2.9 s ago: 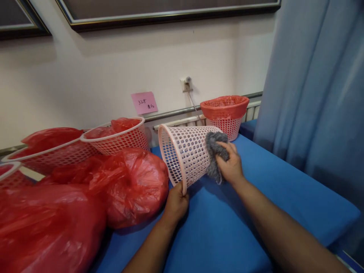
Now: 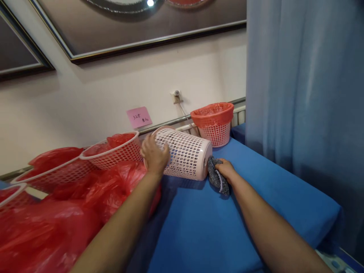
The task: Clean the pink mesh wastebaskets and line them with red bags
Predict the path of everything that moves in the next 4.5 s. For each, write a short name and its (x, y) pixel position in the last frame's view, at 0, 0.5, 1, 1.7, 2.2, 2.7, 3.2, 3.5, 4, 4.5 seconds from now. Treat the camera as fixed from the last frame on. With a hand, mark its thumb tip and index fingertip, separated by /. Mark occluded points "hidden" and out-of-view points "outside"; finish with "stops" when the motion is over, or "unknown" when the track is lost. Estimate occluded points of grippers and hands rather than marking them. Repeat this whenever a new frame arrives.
unlined pink mesh wastebasket: (182, 154) (183, 162) (174, 159) (173, 156) stops
grey cleaning cloth: (217, 177) (220, 171) (213, 172) (209, 165) (209, 171) (209, 181) (201, 200) (200, 172) (203, 181) (208, 174)
left hand: (166, 144)/(157, 135) (153, 136)/(154, 141) (191, 157)/(193, 150) (194, 149)/(195, 145) (193, 149)/(194, 146) (192, 150)/(193, 146) stops
right hand: (214, 168)/(213, 162) (219, 159)/(218, 156) (216, 162)/(216, 156) (211, 164)/(214, 154) (210, 167)/(213, 157) (206, 177)/(206, 170) (198, 190)/(196, 183) (202, 173)/(201, 162) (208, 174)/(204, 167) (211, 168)/(209, 158)

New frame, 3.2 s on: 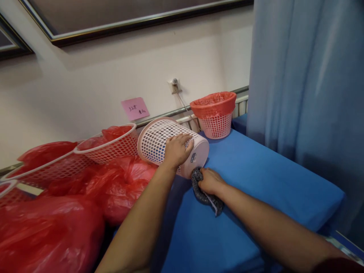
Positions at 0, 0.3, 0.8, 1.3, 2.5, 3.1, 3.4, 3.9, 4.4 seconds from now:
grey cleaning cloth: (204, 191) (202, 164) (206, 172) (210, 166) (208, 175) (200, 197) (210, 156) (210, 178) (202, 173)
right hand: (200, 181)/(197, 175) (204, 165)/(203, 154) (210, 165)/(206, 159) (212, 159)/(211, 149) (207, 168)/(204, 164) (199, 189)/(192, 183) (212, 156)/(211, 145) (207, 169)/(203, 163) (206, 175)/(201, 170)

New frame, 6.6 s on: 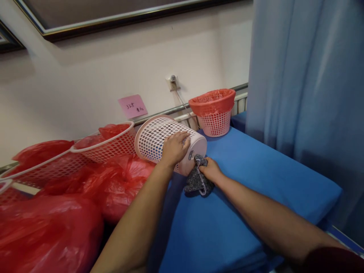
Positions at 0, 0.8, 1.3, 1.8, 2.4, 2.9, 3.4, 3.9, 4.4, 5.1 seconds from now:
grey cleaning cloth: (198, 179) (190, 182) (199, 144) (199, 174) (194, 168) (187, 171) (200, 166) (199, 160) (197, 179) (200, 164)
right hand: (198, 170)/(197, 164) (194, 187)/(188, 181) (198, 158)/(199, 142) (198, 175)/(197, 167) (202, 162)/(201, 150) (194, 178)/(185, 168) (201, 165)/(203, 154) (201, 159)/(204, 147) (204, 174)/(198, 169) (201, 170)/(201, 160)

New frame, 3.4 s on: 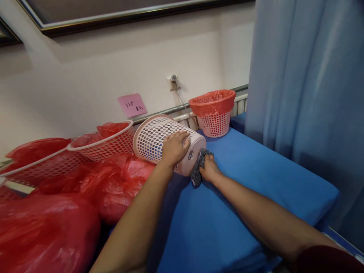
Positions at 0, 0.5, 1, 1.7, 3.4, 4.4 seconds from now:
unlined pink mesh wastebasket: (168, 145) (168, 146) (168, 146) (168, 146) (175, 140) (180, 152)
grey cleaning cloth: (199, 167) (198, 161) (196, 179) (199, 165) (203, 175) (201, 155)
left hand: (189, 139)/(190, 135) (188, 139)/(190, 135) (187, 140)/(189, 136) (188, 139)/(189, 135) (156, 128)/(153, 127) (180, 187)/(182, 185)
right hand: (200, 165)/(202, 155) (201, 159)/(203, 148) (203, 175)/(197, 169) (200, 170)/(200, 161) (200, 173)/(204, 157) (206, 166)/(199, 150)

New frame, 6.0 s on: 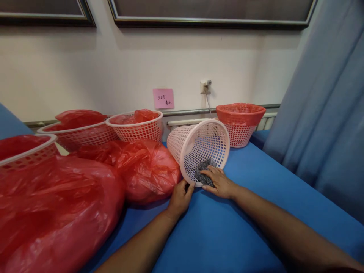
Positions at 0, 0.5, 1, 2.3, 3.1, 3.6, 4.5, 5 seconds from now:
grey cleaning cloth: (205, 172) (204, 174) (205, 178) (209, 174) (204, 182) (225, 181) (215, 181) (205, 176)
left hand: (195, 182)/(197, 180) (196, 182)/(198, 180) (195, 182)/(197, 180) (195, 181)/(197, 180) (191, 179)/(192, 182) (190, 178)/(191, 181) (192, 180)/(194, 180) (189, 179)/(190, 181)
right hand: (205, 187)/(202, 172) (204, 185)/(204, 171) (205, 189)/(201, 172) (209, 177)/(210, 162) (214, 189)/(203, 173) (229, 182)/(225, 175) (220, 189)/(215, 169) (214, 189)/(201, 176)

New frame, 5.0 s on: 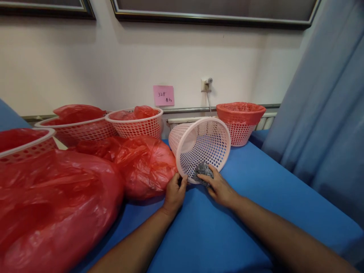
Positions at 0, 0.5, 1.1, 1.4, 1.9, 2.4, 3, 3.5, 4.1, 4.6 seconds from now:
grey cleaning cloth: (204, 173) (201, 176) (208, 170) (210, 168) (211, 168) (215, 164) (213, 167) (219, 162) (219, 164) (222, 159)
left hand: (188, 176)/(188, 178) (196, 180)/(195, 177) (194, 177)/(193, 175) stops
right hand: (212, 186)/(200, 173) (206, 186)/(201, 171) (212, 182)/(204, 169) (216, 179)/(208, 167) (217, 179)/(209, 167) (219, 176)/(212, 164) (218, 178)/(210, 167) (224, 174)/(216, 163) (224, 174)/(216, 163) (224, 170)/(219, 161)

